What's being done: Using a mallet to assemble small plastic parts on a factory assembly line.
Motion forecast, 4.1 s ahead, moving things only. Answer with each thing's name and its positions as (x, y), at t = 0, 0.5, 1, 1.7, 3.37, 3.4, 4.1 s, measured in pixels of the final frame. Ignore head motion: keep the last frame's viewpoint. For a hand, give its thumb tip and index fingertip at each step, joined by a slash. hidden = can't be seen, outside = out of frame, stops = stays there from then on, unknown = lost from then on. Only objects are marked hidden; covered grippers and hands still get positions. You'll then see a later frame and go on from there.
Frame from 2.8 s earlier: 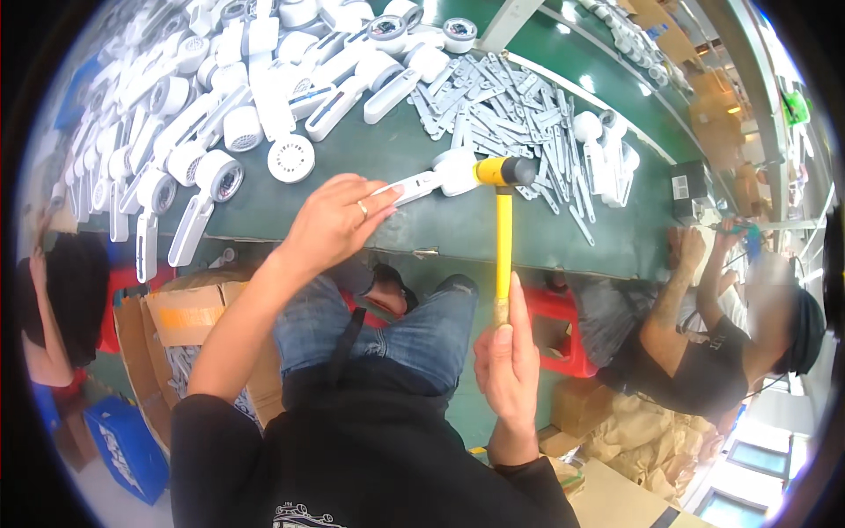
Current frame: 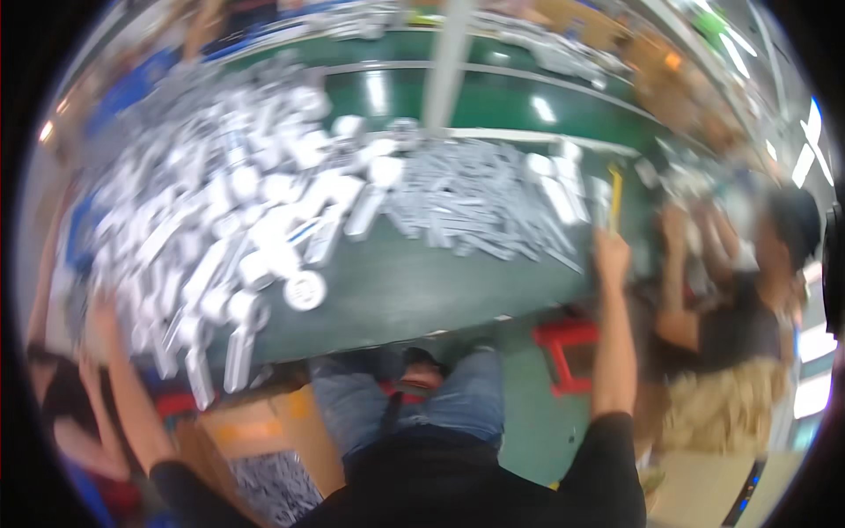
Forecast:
yellow mallet with black tip: (615, 205) (454, 263) (599, 217) (562, 227) (497, 234) (507, 238) (504, 316)
white handheld fan: (601, 205) (431, 305) (432, 291) (442, 291) (434, 290) (434, 290) (441, 289)
gray plastic cover strip: hidden hidden hidden (484, 253) (454, 289) stops
left hand: (106, 306)/(107, 286) (393, 335)/(385, 280) (411, 297)/(416, 269) (480, 252)/(471, 250) (439, 296)/(450, 288) (436, 296)/(446, 288) (444, 295)/(449, 289)
right hand: (605, 233)/(608, 244) (484, 320)/(478, 301) (580, 259)/(587, 256) (529, 280)/(523, 267) (502, 295)/(492, 283) (517, 300)/(501, 281) (520, 376)/(523, 342)

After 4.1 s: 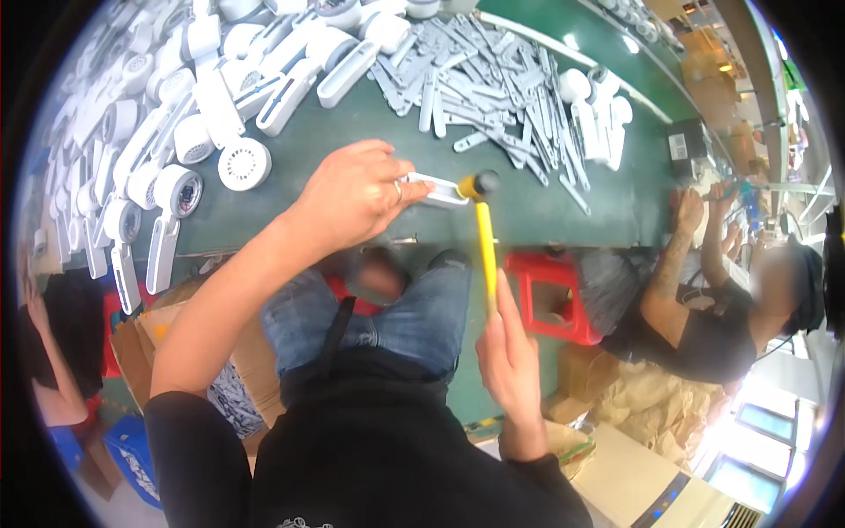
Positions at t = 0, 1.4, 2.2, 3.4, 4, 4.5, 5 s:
yellow mallet with black tip: (486, 238) (465, 212) (439, 207) (502, 144) (574, 138) (566, 131) (547, 132)
white handheld fan: (415, 186) (391, 164) (380, 169) (62, 151) hidden hidden hidden
white handheld fan: hidden hidden hidden (410, 189) (385, 189) stops
gray plastic cover strip: (437, 190) hidden (351, 181) hidden hidden hidden hidden
gray plastic cover strip: hidden hidden hidden hidden (509, 152) (507, 156) (445, 182)
left hand: (417, 196)/(424, 189) (349, 198)/(353, 175) (339, 205)/(340, 159) (76, 152)/(67, 152) (378, 103)/(395, 71) (415, 82)/(411, 62) (408, 191)/(412, 143)
right hand: (492, 318)/(501, 275) (455, 320)/(467, 264) (455, 281)/(490, 227) (479, 211)/(481, 193) (524, 173)/(519, 163) (519, 173)/(512, 162) (472, 198)/(466, 191)

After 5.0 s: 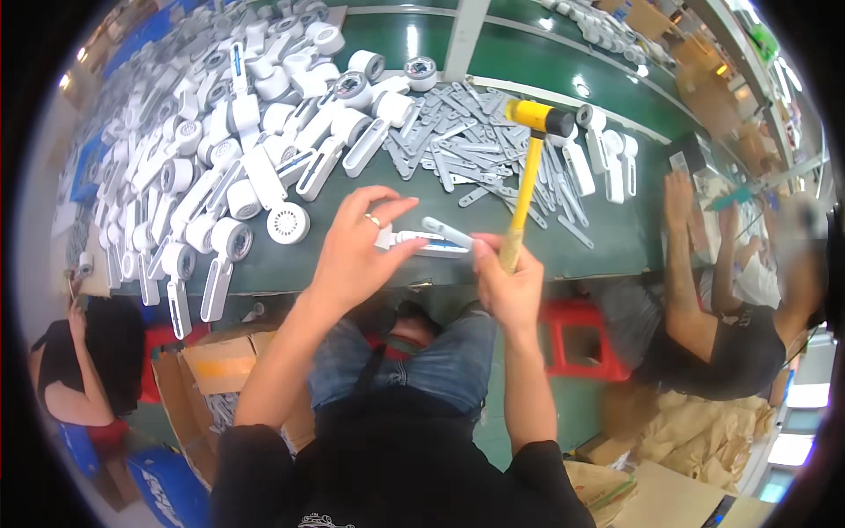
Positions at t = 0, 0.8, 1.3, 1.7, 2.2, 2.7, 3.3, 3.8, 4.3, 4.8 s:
yellow mallet with black tip: (529, 178) (461, 178) (502, 194) (512, 285) (475, 285) (459, 283) (637, 178) (680, 190) (639, 284) (466, 198)
white handheld fan: (403, 242) (416, 244) (419, 244) (422, 243) (412, 239) (407, 240) (327, 231) (105, 205) (99, 170) hidden
white handheld fan: (630, 161) (630, 161) (630, 161) (630, 161) (630, 161) (630, 161) (637, 167) (643, 172) (581, 279) (403, 249)
gray plastic cover strip: (449, 234) (432, 244) (440, 244) (444, 243) (430, 239) (430, 242) hidden hidden hidden hidden
left hand: (417, 243)/(416, 203) (412, 257)/(408, 241) (422, 254)/(436, 242) (424, 252)/(436, 241) (418, 253)/(433, 216) (411, 251)/(411, 172) (327, 234)/(333, 215) (114, 219)/(112, 209) (90, 179)/(89, 193) (108, 152)/(106, 142)
right hand: (472, 244)/(469, 239) (454, 242)/(454, 241) (497, 262)/(496, 242) (509, 358)/(514, 320) (492, 356)/(499, 317) (479, 348)/(483, 309) (605, 221)/(621, 215) (642, 208)/(645, 223) (606, 317)/(597, 316) (473, 262)/(491, 286)

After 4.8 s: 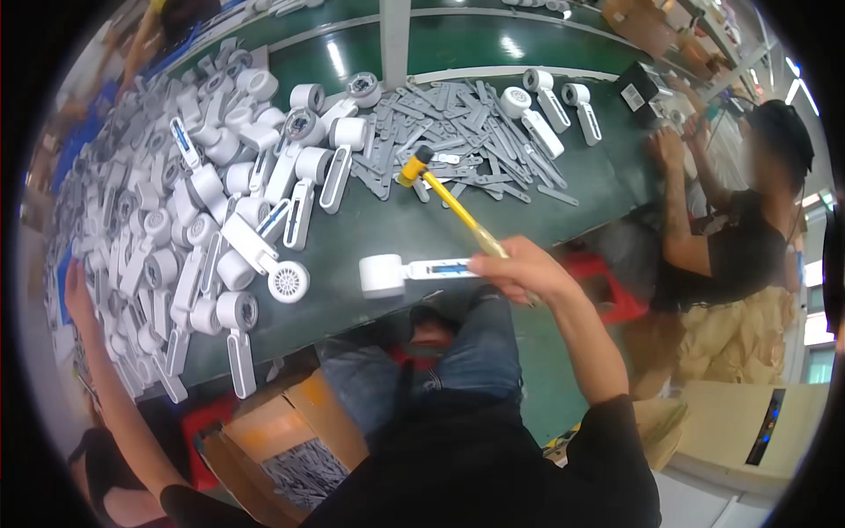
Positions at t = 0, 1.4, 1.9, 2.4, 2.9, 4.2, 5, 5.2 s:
yellow mallet with black tip: (452, 202) (508, 157) (430, 186) (435, 183) (462, 172) (506, 273) (498, 256) (501, 248)
white handheld fan: (412, 272) (425, 251) (414, 256) (421, 252) (425, 251) (439, 247) (441, 238) (436, 235)
gray plastic cover strip: hidden (453, 233) (437, 246) (441, 246) (444, 248) (454, 243) hidden hidden
left hand: (78, 268)/(74, 259) (413, 251)/(405, 203) (423, 261)/(415, 233) (424, 262)/(419, 242) (426, 260)/(428, 245) (439, 254)/(451, 243) (410, 280)/(414, 257) (398, 272)/(405, 251)
right hand: (478, 260)/(500, 276) (478, 238)/(477, 236) (463, 246)/(461, 239) (464, 243)/(464, 238) (460, 241)/(456, 244) (538, 329)/(533, 294) (531, 325)/(522, 289) (527, 333)/(520, 288)

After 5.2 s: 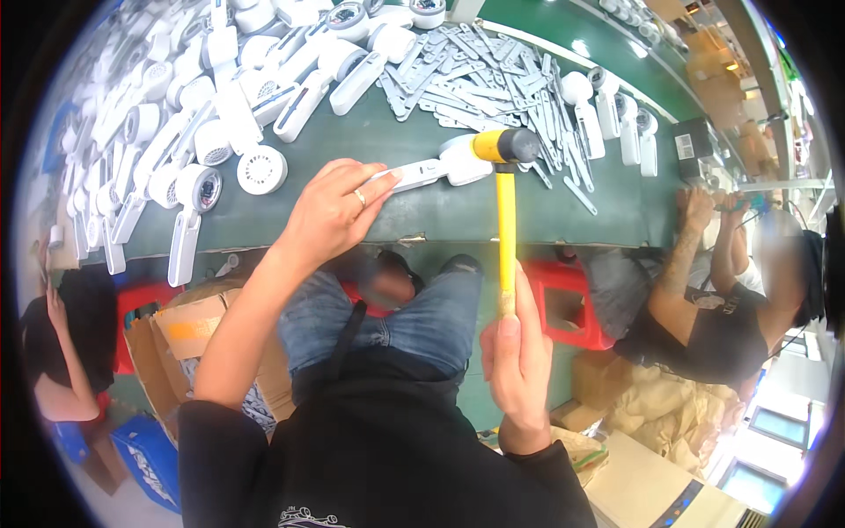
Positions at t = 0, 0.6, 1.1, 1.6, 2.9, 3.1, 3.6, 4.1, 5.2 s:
yellow mallet with black tip: (506, 211) (450, 219) (596, 167) (647, 128) (450, 167) (538, 151) (585, 155) (541, 115) (482, 135)
white handheld fan: (441, 166) (429, 170) (425, 168) (426, 172) (80, 103) hidden hidden hidden hidden
white handheld fan: (648, 139) (648, 139) (648, 139) (648, 137) (405, 193) (403, 192) (403, 192) (403, 192) (406, 180)
gray plastic cover strip: hidden hidden hidden hidden hidden hidden hidden (491, 140) (441, 186)
left hand: (383, 195)/(399, 175) (383, 197)/(382, 150) (372, 195)/(369, 151) (369, 203)/(390, 178) (88, 98)/(80, 98) (105, 83)/(100, 66) (487, 151)/(499, 139) (463, 126)/(463, 123) (422, 198)/(430, 142)
right hand: (498, 315)/(509, 263) (461, 309)/(469, 256) (567, 226)/(594, 203) (616, 147)/(625, 156) (460, 233)/(469, 221) (514, 209)/(518, 202) (549, 188)/(545, 188) (509, 172)/(519, 156) (469, 199)/(464, 193)

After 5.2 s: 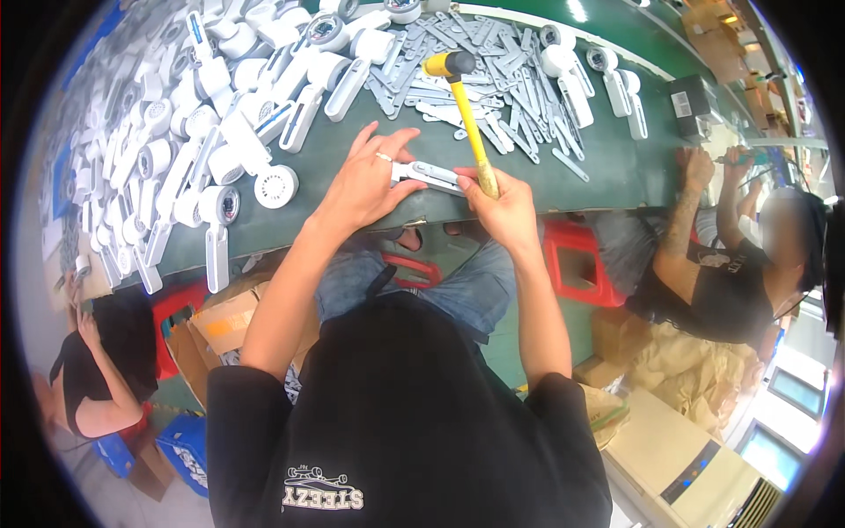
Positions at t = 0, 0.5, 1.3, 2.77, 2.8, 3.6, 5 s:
yellow mallet with black tip: (469, 121) (446, 122) (520, 151) (489, 204) (484, 205) (428, 210) (553, 189)
white handheld fan: (404, 172) (420, 174) (433, 160) (427, 166) (426, 166) (419, 166) (91, 143)
white handheld fan: hidden hidden hidden hidden hidden (620, 118) (482, 199)
gray plastic cover strip: (437, 173) (442, 178) (459, 163) hidden hidden (387, 184) hidden
left hand: (420, 186)/(421, 137) (420, 187)/(420, 173) (437, 170)/(452, 162) (384, 208)/(395, 184) (385, 209)/(393, 184) (382, 201)/(367, 159) (98, 145)/(89, 154)
right hand: (463, 182)/(458, 176) (458, 186)/(457, 177) (506, 214)/(511, 188) (506, 275)/(507, 239) (500, 276)/(501, 239) (454, 288)/(460, 241) (528, 239)/(535, 229)

